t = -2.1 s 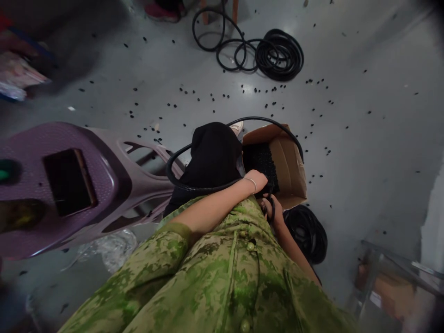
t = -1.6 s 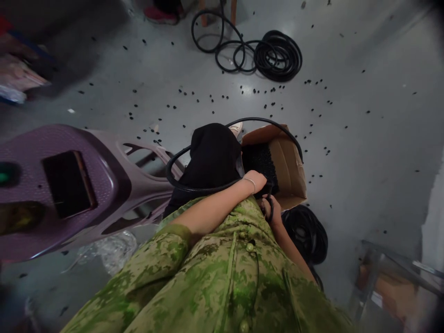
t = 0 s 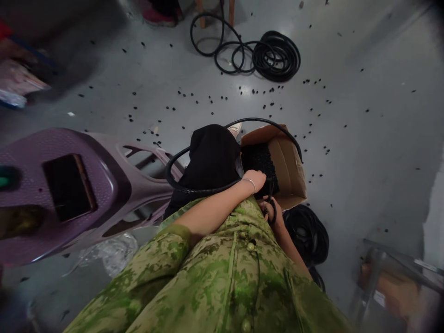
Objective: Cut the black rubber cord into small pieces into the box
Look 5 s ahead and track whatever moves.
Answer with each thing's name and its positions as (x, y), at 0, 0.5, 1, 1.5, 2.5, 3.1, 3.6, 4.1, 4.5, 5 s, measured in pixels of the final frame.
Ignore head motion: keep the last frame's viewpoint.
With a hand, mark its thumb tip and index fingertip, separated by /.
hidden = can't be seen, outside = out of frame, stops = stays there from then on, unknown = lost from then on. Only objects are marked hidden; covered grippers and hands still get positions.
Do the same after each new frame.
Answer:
left hand: (261, 181)/(262, 180) (263, 184)/(263, 183) (262, 184)/(262, 183) (262, 185)/(262, 185) (262, 186)/(262, 184) (263, 187)/(261, 186) (263, 186)/(262, 184) (262, 187)/(262, 186) (262, 189)/(262, 189) (262, 191)/(262, 190)

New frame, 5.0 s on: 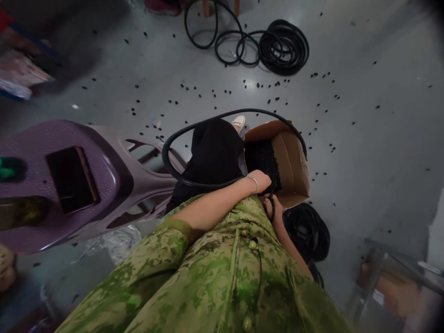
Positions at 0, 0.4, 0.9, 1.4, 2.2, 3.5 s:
black rubber cord: (191, 184) (193, 185) (193, 185) (193, 184) (194, 185) (205, 184)

